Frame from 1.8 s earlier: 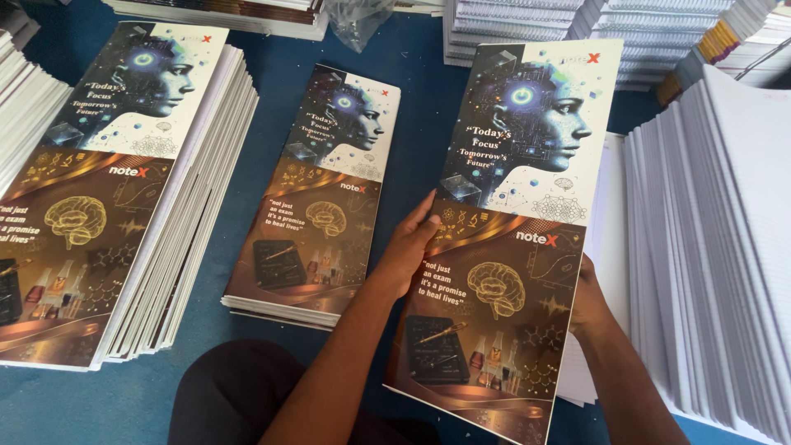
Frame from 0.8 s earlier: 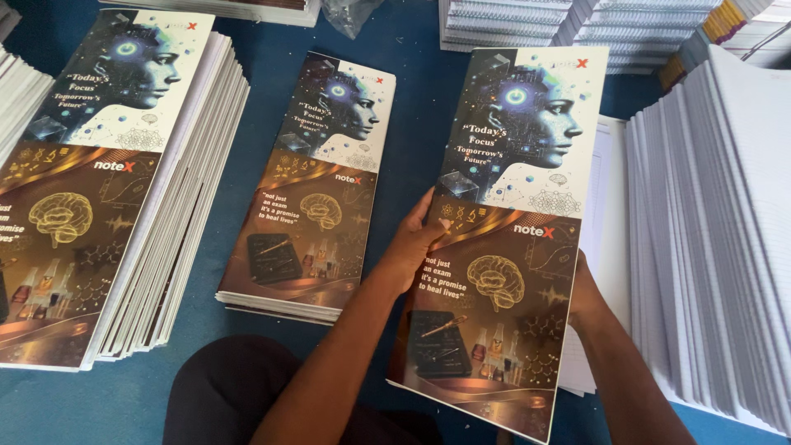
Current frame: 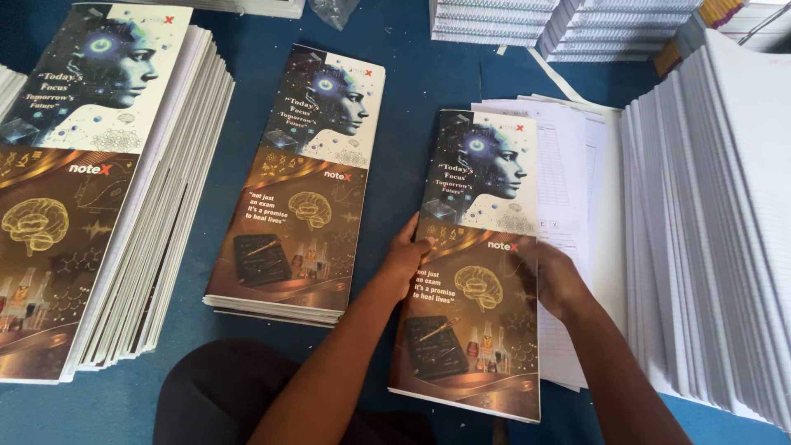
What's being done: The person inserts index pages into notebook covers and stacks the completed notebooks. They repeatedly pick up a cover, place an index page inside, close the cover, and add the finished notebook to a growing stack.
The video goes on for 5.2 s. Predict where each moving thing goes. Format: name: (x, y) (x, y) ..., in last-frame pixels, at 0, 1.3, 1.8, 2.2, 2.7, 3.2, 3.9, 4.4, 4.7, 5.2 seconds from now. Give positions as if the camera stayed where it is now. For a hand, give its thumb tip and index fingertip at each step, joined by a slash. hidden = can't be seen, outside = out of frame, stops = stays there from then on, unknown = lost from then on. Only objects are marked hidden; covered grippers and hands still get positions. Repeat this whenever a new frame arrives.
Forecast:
assembled noteX notebook: (476, 247) (410, 169) (180, 121) (84, 168) (104, 179) (101, 179) (97, 174) (82, 165) stops
left hand: (433, 240)/(423, 213) (328, 193)/(323, 150) (17, 196)/(28, 140) outside outside outside outside (224, 160)/(214, 115) (379, 232)/(374, 195) (478, 334)/(496, 305)
right hand: (529, 241)/(514, 246) (465, 181)/(457, 166) (211, 177)/(208, 146) (126, 196)/(120, 173) (132, 204)/(129, 193) (128, 208)/(131, 191) (225, 204)/(241, 197) (405, 231)/(419, 216) (498, 291)/(514, 263) (537, 338)/(600, 329)

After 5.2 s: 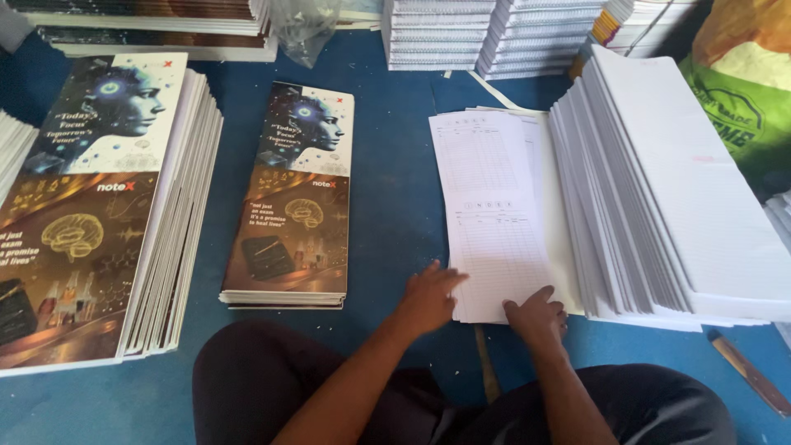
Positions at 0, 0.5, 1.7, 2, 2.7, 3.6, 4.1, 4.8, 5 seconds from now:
folded white index sheet: (491, 208) (491, 208) (445, 211) (440, 208) (434, 207) stops
left hand: (453, 302)/(465, 276) (459, 324)/(476, 295) (397, 242)/(397, 230) (381, 237)/(378, 223) (370, 238)/(356, 228) (382, 253)/(382, 230) (451, 249)/(453, 226) (623, 229)/(613, 233) (650, 237)/(625, 231)
right hand: (505, 304)/(556, 289) (506, 305)/(563, 291) (458, 271)/(466, 254) (457, 287)/(478, 259) (450, 294)/(473, 259) (542, 229)/(556, 205) (652, 229)/(678, 211) (642, 216)/(661, 215) (664, 212)/(675, 213)

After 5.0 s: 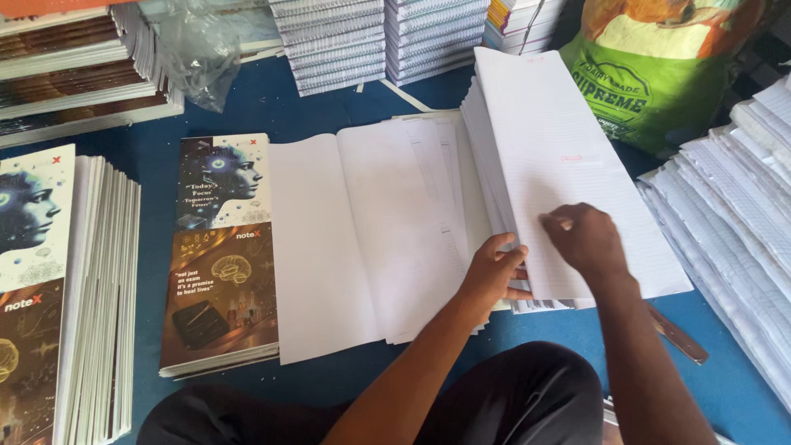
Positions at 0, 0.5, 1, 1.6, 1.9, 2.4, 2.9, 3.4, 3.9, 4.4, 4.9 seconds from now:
folded white index sheet: (358, 235) (358, 235) (358, 235) (358, 235) (358, 235) (346, 234) (341, 237) (348, 220) (388, 217) (387, 207) (377, 207)
folded bundle of ruled pages: (562, 167) (549, 173) (526, 184) (515, 179) (469, 185) (423, 201) (415, 210) (403, 219) (429, 277) (433, 269) (426, 264)
left hand: (524, 249)/(513, 239) (517, 255)/(512, 243) (482, 259)/(478, 243) (459, 265)/(455, 252) (326, 256)/(322, 254) (283, 295)/(256, 280) (281, 270)/(279, 254) (341, 263)/(342, 234) (394, 284)/(396, 255) (319, 190)/(304, 171) (313, 179)/(313, 158)
right hand: (539, 218)/(555, 214) (575, 211)/(612, 217) (541, 200)/(578, 224) (540, 177)/(542, 167) (488, 189)/(489, 172) (440, 212)/(441, 199) (432, 218)/(432, 207) (418, 227)/(418, 215) (424, 225)/(424, 212) (421, 216)/(419, 202) (409, 219)/(405, 202)

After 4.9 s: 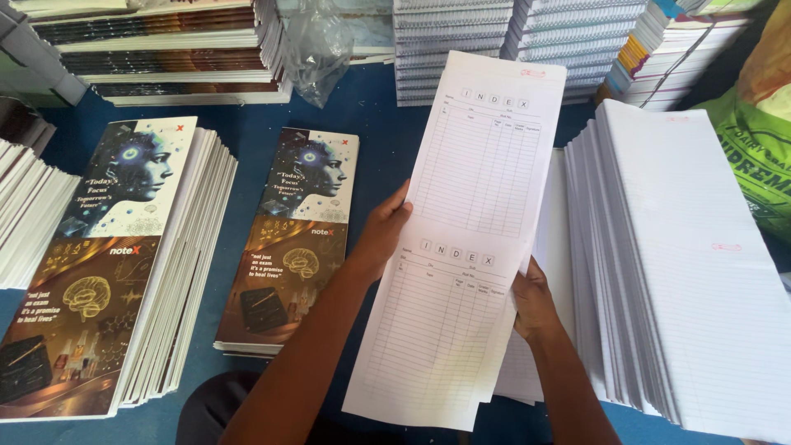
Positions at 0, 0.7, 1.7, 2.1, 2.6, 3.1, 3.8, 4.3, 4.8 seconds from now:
folded white index sheet: (462, 240) (460, 232) (456, 230) (455, 233) (447, 241) (454, 231) (469, 210) (463, 213) (465, 266)
left hand: (412, 204)/(414, 181) (407, 192)/(411, 172) (402, 187)/(405, 168) (402, 190)/(410, 180) (411, 206)/(414, 207) (425, 208)/(430, 207) (426, 186)/(435, 180) (430, 185)/(432, 181) (419, 304)/(417, 284)
right hand: (500, 264)/(497, 244) (491, 273)/(487, 252) (487, 274)/(482, 254) (487, 273)/(480, 255) (476, 285)/(469, 272) (477, 274)/(468, 266) (517, 265)/(475, 261) (481, 275)/(484, 262) (484, 300)/(490, 296)

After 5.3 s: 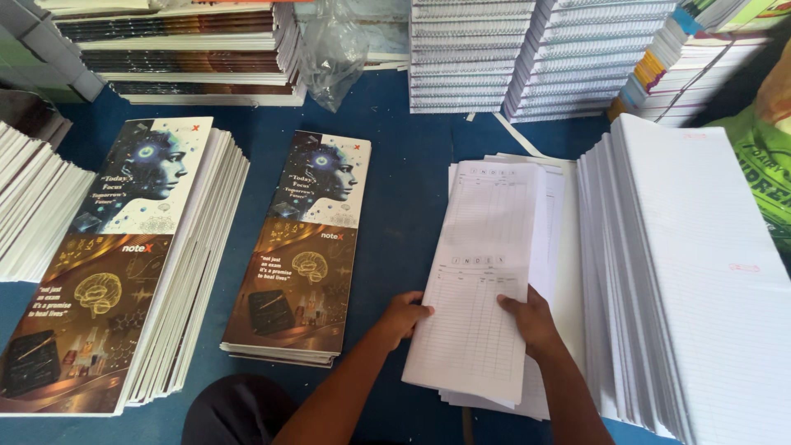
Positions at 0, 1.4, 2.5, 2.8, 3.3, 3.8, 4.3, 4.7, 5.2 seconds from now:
folded white index sheet: (480, 267) (479, 270) (523, 248) (517, 248) (506, 253) (501, 281) (516, 280) (522, 269) hidden
folded noteX notebook cover: (307, 236) (307, 236) (382, 238) (395, 237) (411, 247) (442, 264) (455, 270) (456, 259) (472, 243)
left hand: (431, 308)/(424, 295) (344, 292)/(341, 265) (418, 303)/(404, 254) (433, 311)/(416, 263) (426, 312)/(433, 274) (470, 338)/(482, 299) (414, 283)/(408, 271) (411, 264)/(412, 255) (416, 248)/(418, 228)
right hand: (500, 297)/(504, 286) (500, 302)/(507, 292) (550, 286)/(553, 264) (547, 286)/(553, 259) (531, 287)/(535, 264) (496, 292)/(498, 271) (503, 299)/(506, 282) (505, 289)/(505, 266) (512, 295)/(510, 276)

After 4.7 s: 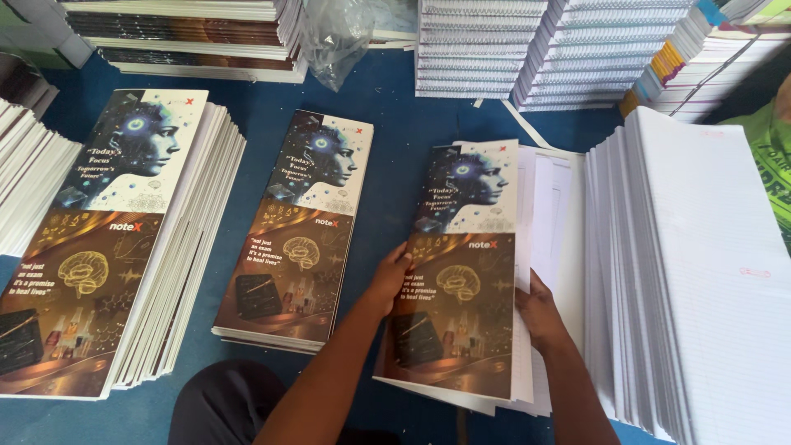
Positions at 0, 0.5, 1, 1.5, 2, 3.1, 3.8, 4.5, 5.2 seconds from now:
folded noteX notebook cover: (457, 252) (476, 237) (473, 232) (468, 266) (478, 280) (514, 258) (513, 256) (508, 255) (495, 251)
left hand: (410, 255)/(411, 245) (417, 239)/(419, 218) (420, 219)/(419, 203) (425, 252)/(422, 242) (434, 256)/(437, 242) (446, 215)/(446, 208) (446, 214)/(446, 210) (451, 222)/(457, 217) (446, 227)/(445, 212)
right hand: (505, 285)/(506, 262) (512, 291)/(511, 272) (509, 295)/(510, 266) (504, 290)/(498, 277) (514, 278)/(515, 261) (553, 264)/(560, 242) (551, 265)/(556, 244) (537, 271)/(547, 244) (552, 254)/(558, 232)

